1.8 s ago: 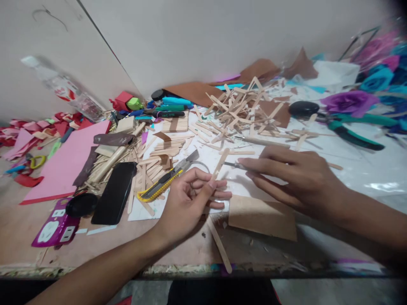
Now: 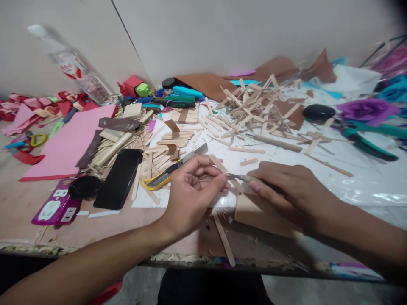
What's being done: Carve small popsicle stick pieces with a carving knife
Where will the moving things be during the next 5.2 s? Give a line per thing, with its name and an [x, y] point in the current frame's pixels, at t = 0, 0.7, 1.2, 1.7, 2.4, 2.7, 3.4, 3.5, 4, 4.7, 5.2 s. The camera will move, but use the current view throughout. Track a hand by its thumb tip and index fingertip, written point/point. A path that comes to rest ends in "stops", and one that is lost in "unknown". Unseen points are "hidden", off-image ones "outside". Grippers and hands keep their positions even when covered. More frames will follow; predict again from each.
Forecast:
wooden-handled carving knife: [256, 182] [256, 184] [257, 179] [255, 183] [255, 176] [258, 178] [277, 162] [280, 162] [255, 178] [253, 191] [253, 192]
notched popsicle stick: [225, 173] [224, 173] [222, 171] [221, 170] [219, 168] [219, 168] [247, 185] [247, 183] [218, 166] [226, 173] [228, 173]
left hand: [233, 174]/[220, 171] [233, 177]/[221, 178] [232, 172]/[218, 174] [229, 169]/[221, 173] [218, 163]/[214, 172] [221, 166]/[215, 174] [241, 197]/[237, 214] [241, 193]/[235, 214] [238, 175]/[219, 175] [239, 183]/[227, 166] [238, 185]/[230, 169]
right hand: [252, 184]/[250, 188] [253, 185]/[255, 191] [254, 182]/[250, 183] [249, 184]/[248, 185] [254, 178]/[249, 178] [248, 182]/[255, 187] [260, 165]/[280, 181] [259, 166]/[272, 178] [253, 182]/[249, 182] [244, 191]/[248, 194] [246, 192]/[247, 196]

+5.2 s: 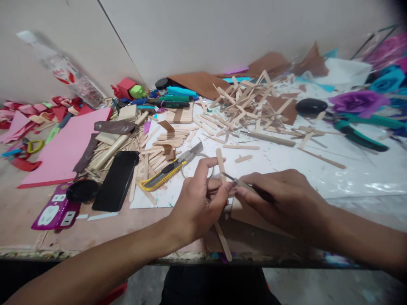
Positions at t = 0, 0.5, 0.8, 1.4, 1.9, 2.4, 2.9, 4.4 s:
wooden-handled carving knife: [247, 188] [258, 164] [265, 141] [253, 170] [253, 172] [252, 175] [251, 174] [307, 179]
notched popsicle stick: [222, 171] [223, 163] [238, 173] [229, 176] [231, 173] [224, 165] [227, 166] [200, 153]
left hand: [232, 182]/[224, 167] [228, 175]/[222, 172] [226, 179]/[227, 183] [221, 188]/[222, 189] [221, 188]/[226, 188] [222, 172]/[218, 166] [228, 175]/[221, 172] [210, 156]/[202, 161]
right hand: [240, 189]/[242, 193] [256, 166]/[253, 170] [265, 147]/[257, 148] [256, 172]/[244, 168] [253, 175]/[246, 169] [247, 179]/[247, 177] [246, 177]/[249, 180] [250, 152]/[250, 154]

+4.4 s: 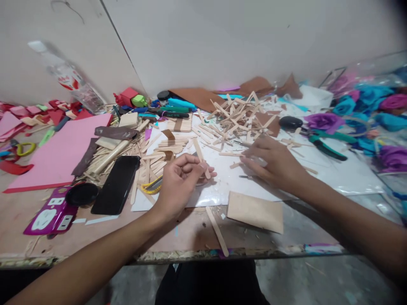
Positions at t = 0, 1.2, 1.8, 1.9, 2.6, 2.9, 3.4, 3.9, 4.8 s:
notched popsicle stick: [202, 158] [201, 159] [207, 163] [207, 164] [217, 166] [217, 171] [222, 173] [222, 175] [225, 184]
notched popsicle stick: [233, 154] [219, 169] [221, 171] [222, 170] [227, 171] [226, 178] [229, 179] [228, 181] [224, 188]
left hand: [211, 162]/[203, 166] [207, 168]/[204, 162] [207, 176]/[212, 168] [207, 178]/[213, 169] [221, 173]/[220, 171] [223, 179]/[219, 181] [231, 182]/[222, 186] [229, 184]/[219, 187] [232, 196]/[229, 191]
right hand: [244, 159]/[243, 161] [235, 177]/[225, 172] [238, 178]/[229, 177] [238, 178]/[229, 174] [230, 174]/[224, 178] [233, 179]/[228, 187] [231, 180]/[232, 190] [232, 180]/[227, 187] [230, 190]/[229, 199]

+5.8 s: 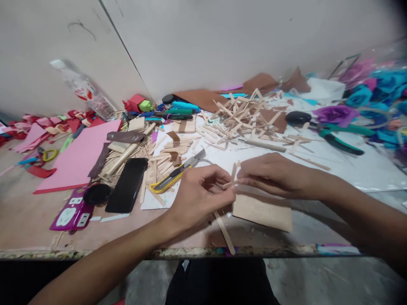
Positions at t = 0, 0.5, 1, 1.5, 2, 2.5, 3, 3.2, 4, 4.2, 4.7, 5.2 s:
notched popsicle stick: [233, 177] [231, 177] [228, 176] [226, 176] [227, 176] [223, 174] [211, 168] [212, 166] [213, 173] [218, 178] [221, 180] [223, 180]
notched popsicle stick: [232, 184] [233, 183] [238, 158] [246, 162] [247, 164] [246, 163] [237, 164] [235, 157] [230, 169] [227, 177] stops
left hand: [236, 192]/[230, 189] [235, 190]/[228, 190] [221, 184]/[218, 188] [228, 186]/[221, 181] [231, 180]/[225, 185] [228, 178]/[219, 180] [218, 169]/[212, 170] [215, 167]/[211, 169] [218, 174]/[213, 176] [225, 179]/[220, 182] [231, 181]/[222, 184] [229, 178]/[225, 184]
right hand: [242, 184]/[243, 188] [246, 179]/[245, 183] [234, 168]/[244, 173] [236, 172]/[252, 182] [233, 174]/[248, 184] [232, 173]/[239, 180] [233, 169]/[241, 182] [238, 159]/[228, 169] [226, 166]/[234, 168] [225, 178]/[231, 181] [226, 181]/[230, 183] [226, 181]/[228, 183]

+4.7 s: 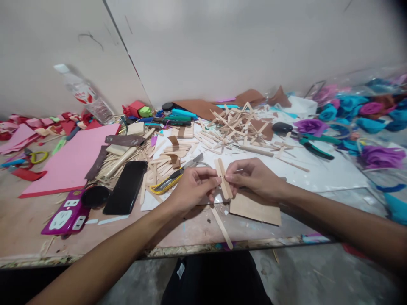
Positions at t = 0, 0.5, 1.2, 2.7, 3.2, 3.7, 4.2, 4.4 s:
notched popsicle stick: [221, 179] [222, 179] [220, 180] [253, 144] [250, 159] [235, 162] stops
notched popsicle stick: [225, 178] [225, 177] [224, 180] [254, 146] [251, 161] [238, 165] stops
left hand: [230, 179]/[221, 182] [228, 176]/[224, 183] [225, 177]/[217, 179] [185, 146]/[184, 144] [176, 153]/[178, 150] [162, 153]/[170, 146] [165, 165]/[167, 165] [165, 162]/[165, 163]
right hand: [225, 179]/[228, 182] [226, 178]/[227, 182] [224, 181]/[227, 185] [246, 146]/[254, 155] [243, 153]/[256, 167] [242, 158]/[250, 167] [241, 163]/[233, 162] [240, 165]/[234, 166]

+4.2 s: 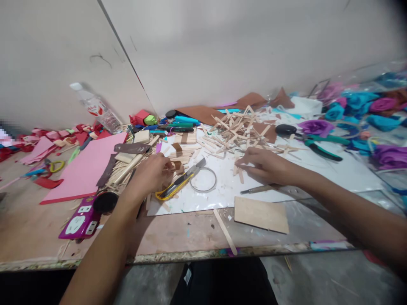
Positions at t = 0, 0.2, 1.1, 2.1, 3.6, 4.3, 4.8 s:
notched popsicle stick: [240, 172] [240, 172] [239, 173] [235, 173] [233, 165] hidden hidden
small rectangular wooden board: [261, 214] [261, 214] [261, 214] [261, 214] [244, 206] [239, 178] [237, 177]
plain popsicle stick: hidden hidden [166, 156] [186, 168] [210, 171] [233, 177] [235, 174]
left hand: [170, 171]/[172, 171] [170, 168]/[170, 169] [169, 146]/[163, 145] [174, 166]/[179, 167] [204, 172]/[211, 171] [227, 193]/[235, 185] [227, 191]/[237, 185]
right hand: [244, 167]/[236, 167] [243, 170]/[237, 170] [243, 171]/[240, 174] [242, 171]/[238, 174] [253, 226]/[232, 224] [243, 179]/[242, 181] [247, 181]/[244, 183]

